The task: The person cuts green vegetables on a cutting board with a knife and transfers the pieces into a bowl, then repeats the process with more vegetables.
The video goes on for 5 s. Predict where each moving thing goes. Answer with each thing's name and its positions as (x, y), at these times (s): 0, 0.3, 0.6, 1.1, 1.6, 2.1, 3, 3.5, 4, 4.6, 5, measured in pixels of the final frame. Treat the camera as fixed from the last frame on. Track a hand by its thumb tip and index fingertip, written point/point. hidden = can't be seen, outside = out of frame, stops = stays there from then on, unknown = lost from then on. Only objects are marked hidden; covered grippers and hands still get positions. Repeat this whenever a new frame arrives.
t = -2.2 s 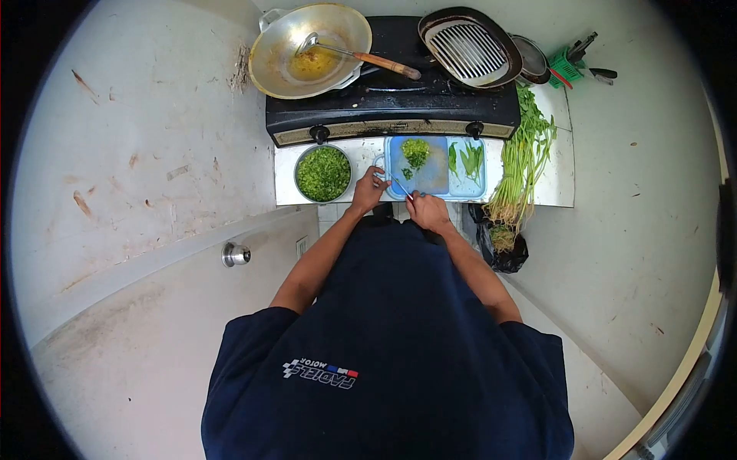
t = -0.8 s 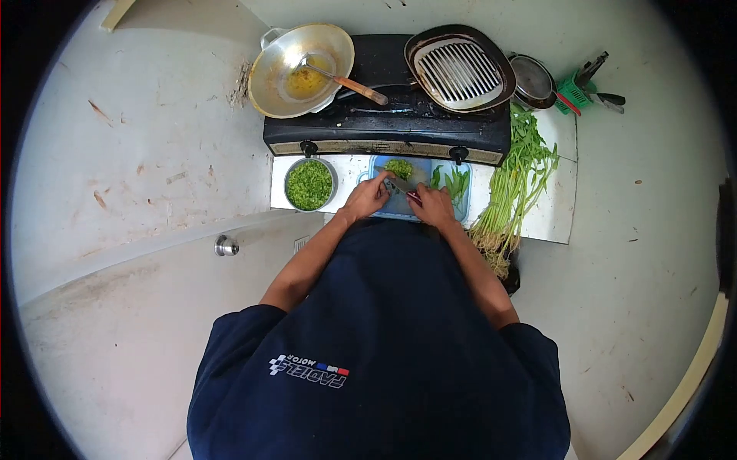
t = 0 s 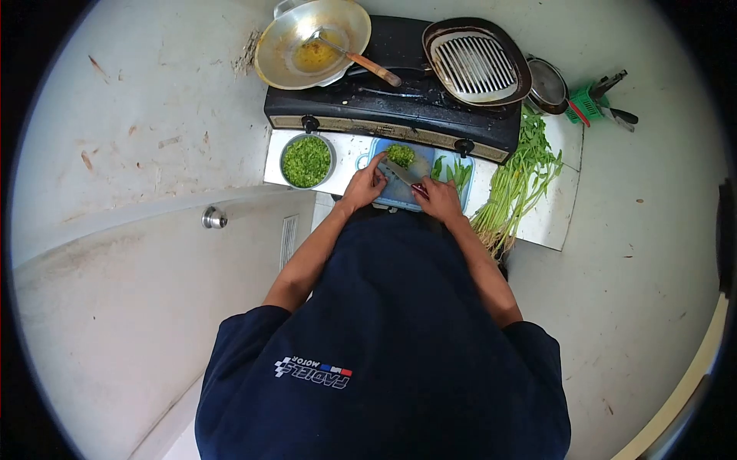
left hand: (385, 181)/(387, 154) (382, 184)/(395, 164) (376, 174)/(385, 144) (379, 181)/(400, 160) (375, 174)/(392, 154) (375, 174)/(392, 154) (375, 179)/(391, 160) (375, 179)/(391, 160) (375, 178)/(391, 160) (377, 177)/(390, 164) (373, 186)/(383, 171)
right hand: (416, 194)/(424, 187) (411, 192)/(417, 183) (400, 188)/(410, 186) (403, 184)/(401, 194) (404, 183)/(401, 194) (406, 186)/(402, 196) (404, 186)/(399, 195) (405, 186)/(401, 193) (406, 184)/(400, 193) (409, 187)/(404, 196) (416, 197)/(412, 205)

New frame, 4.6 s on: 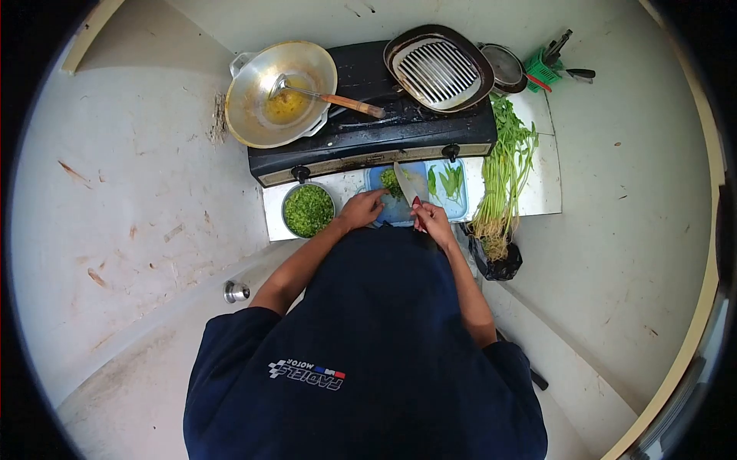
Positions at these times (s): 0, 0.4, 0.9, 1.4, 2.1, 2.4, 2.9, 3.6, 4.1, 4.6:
red-handled kitchen knife: (409, 190) (417, 198) (451, 211) (486, 224) (493, 220) (493, 219) (493, 223) (492, 224) (490, 221) (488, 215)
left hand: (381, 206)/(389, 190) (379, 215)/(384, 198) (394, 212)/(394, 204) (455, 204)/(461, 195) (453, 208)/(453, 199) (457, 207)/(452, 202) (457, 199)/(461, 199) (455, 198)/(462, 197) (458, 177)/(460, 176) (455, 173)/(456, 172)
right hand: (415, 205)/(412, 215) (423, 212)/(421, 221) (455, 227)/(452, 233) (485, 240)/(479, 244) (489, 235)/(483, 241) (490, 235)/(484, 242) (489, 238)/(483, 244) (488, 239)/(482, 244) (487, 236)/(481, 242) (485, 231)/(479, 236)

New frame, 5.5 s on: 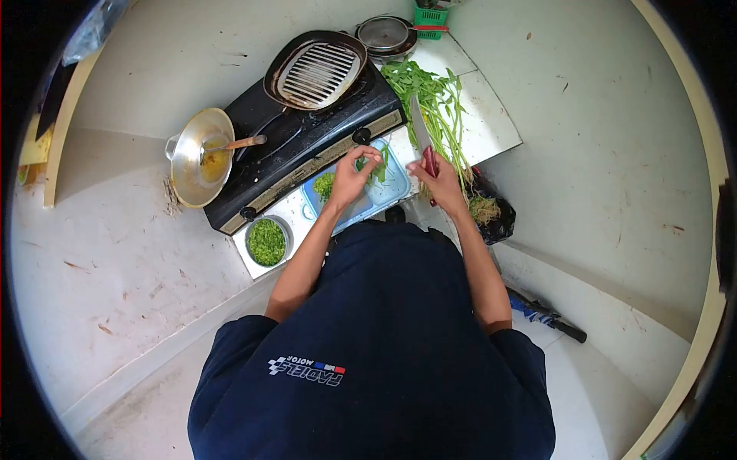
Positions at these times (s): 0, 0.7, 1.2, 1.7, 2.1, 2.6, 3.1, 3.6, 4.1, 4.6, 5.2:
red-handled kitchen knife: (423, 136) (355, 149) (348, 206) (349, 215) (349, 216) (344, 215) (345, 218) (345, 214) (340, 218) (343, 220) (346, 214)
small green leaf bundle: (362, 162) (345, 206) (320, 230) (323, 222) stops
left hand: (378, 159)/(379, 155) (355, 202)/(356, 200) (324, 229)/(324, 223) stops
right hand: (412, 168)/(416, 166) (358, 187)/(364, 179) (358, 216)/(370, 213) (360, 225)/(370, 218) (362, 224)/(371, 216) (356, 222)/(365, 213) (355, 225)/(367, 217) (357, 223)/(368, 216) (349, 225)/(360, 219) (353, 228)/(365, 222) (359, 223)/(369, 216)

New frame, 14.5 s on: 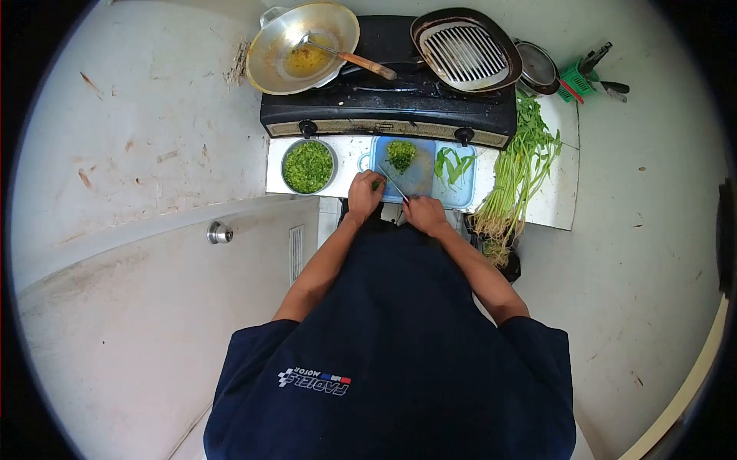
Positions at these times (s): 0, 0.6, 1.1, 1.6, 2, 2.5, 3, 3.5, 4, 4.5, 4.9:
right hand: (404, 204)/(414, 208) (400, 203)/(410, 205) (400, 204)/(411, 208) (397, 203)/(407, 207) (401, 205)/(410, 209) (401, 200)/(411, 203) (392, 199)/(402, 200) (405, 194)/(416, 197) (394, 192)/(406, 192) (386, 194)/(398, 198) (390, 197)/(402, 201)

